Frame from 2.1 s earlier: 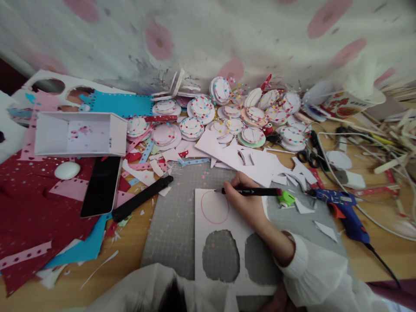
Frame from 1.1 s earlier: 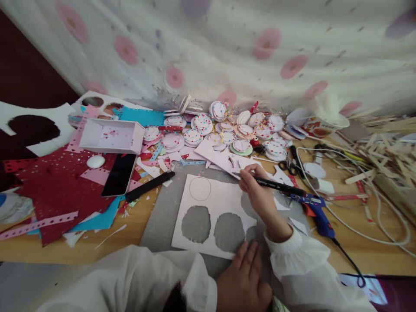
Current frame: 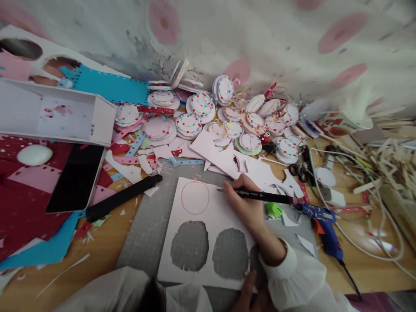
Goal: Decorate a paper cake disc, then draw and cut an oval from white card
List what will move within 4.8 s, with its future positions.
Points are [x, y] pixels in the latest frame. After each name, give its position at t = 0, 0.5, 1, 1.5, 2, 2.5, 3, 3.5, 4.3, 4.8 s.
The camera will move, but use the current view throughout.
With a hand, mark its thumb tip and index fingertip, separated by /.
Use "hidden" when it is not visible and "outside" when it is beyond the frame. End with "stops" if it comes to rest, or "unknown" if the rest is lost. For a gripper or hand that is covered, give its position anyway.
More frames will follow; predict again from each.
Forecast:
white card with cut-out holes and red oval: [208, 231] [210, 233] [209, 232] [209, 232] [209, 231] [209, 232] [209, 232] [209, 233] [198, 234] [198, 234]
right hand: [226, 183]/[236, 194] [224, 187]/[234, 197] [226, 187]/[237, 197] [231, 186]/[241, 196] [234, 185]/[244, 196] [233, 189]/[244, 198] [236, 186]/[246, 196] [234, 192]/[246, 200] [229, 187]/[240, 198] [233, 190]/[243, 199]

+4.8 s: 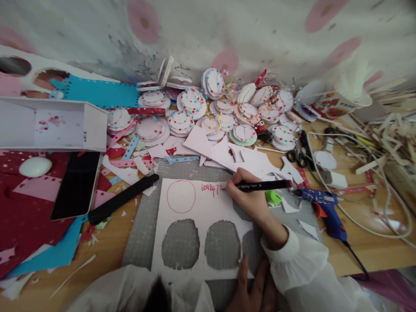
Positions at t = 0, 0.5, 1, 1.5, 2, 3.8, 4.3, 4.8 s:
black marker with red end: [260, 185] [265, 184] [265, 183] [253, 200] [239, 208] [240, 212] [242, 211] [245, 209]
left hand: [271, 304]/[283, 278] [272, 305]/[281, 277] [267, 300]/[283, 278] [257, 291]/[271, 267] [264, 289]/[280, 275] unknown
right hand: [229, 182]/[239, 190] [235, 180]/[246, 188] [236, 181]/[246, 189] [219, 183]/[226, 182] [211, 194]/[222, 204] [210, 201]/[222, 209] [212, 203]/[223, 211] [216, 203]/[227, 210]

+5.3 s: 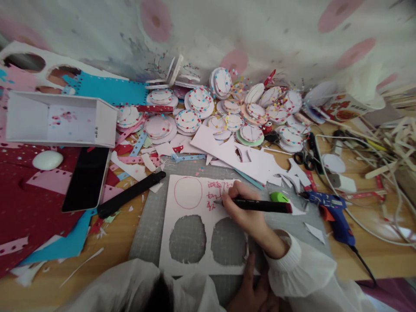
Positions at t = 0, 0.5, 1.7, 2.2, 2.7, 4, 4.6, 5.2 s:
white card with cut-out holes and red oval: [208, 225] [208, 225] [207, 225] [207, 226] [207, 225] [206, 223] [210, 234] [210, 234]
black marker with red end: [255, 205] [257, 205] [273, 203] [264, 213] [270, 214] [295, 209] [325, 242] outside
left hand: [272, 295]/[284, 267] [265, 293]/[268, 259] [249, 271]/[249, 251] [282, 304]/[277, 301] [281, 300]/[280, 290] [280, 307]/[278, 287] [264, 309]/[249, 291] outside
right hand: [226, 197]/[238, 206] [226, 197]/[239, 206] [232, 195]/[244, 202] [227, 201]/[238, 209] [232, 198]/[243, 209] [255, 183]/[260, 196] [298, 213]/[299, 227] outside

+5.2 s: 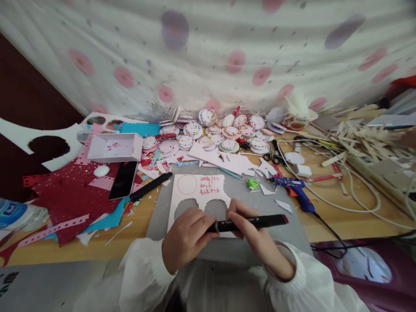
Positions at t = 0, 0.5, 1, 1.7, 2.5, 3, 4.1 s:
black marker with red end: [248, 224] [248, 252] [236, 231] [215, 224] [227, 220] [219, 221] [252, 162]
black utility knife: [151, 186] [151, 186] [151, 186] [151, 186] [151, 186] [151, 186] [206, 222]
left hand: [220, 236]/[217, 224] [210, 251]/[207, 247] [208, 230]/[205, 234] [186, 178]/[211, 188] [197, 185]/[207, 187] [198, 205]/[189, 219] [201, 222]/[206, 223]
right hand: [228, 212]/[236, 229] [225, 235]/[225, 254] unknown

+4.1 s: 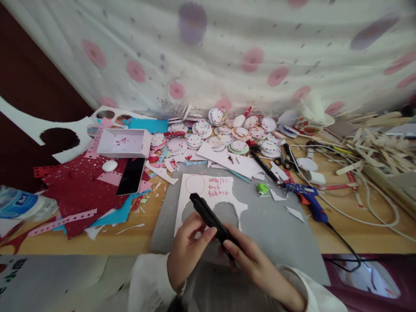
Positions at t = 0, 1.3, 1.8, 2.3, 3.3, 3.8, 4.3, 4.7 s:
white card with cut-out holes and red oval: [211, 203] [218, 211] [216, 209] [220, 209] [217, 209] stops
black utility knife: [214, 224] [300, 197] [299, 186] [250, 180] [243, 176] stops
left hand: [213, 226]/[217, 227] [218, 245]/[225, 237] [245, 240]/[242, 204] [250, 239]/[247, 209] stops
right hand: [226, 243]/[214, 225] [303, 187]/[294, 185] [293, 176]/[279, 170] [227, 172]/[229, 165] [216, 174]/[219, 175] [214, 174]/[219, 178] stops

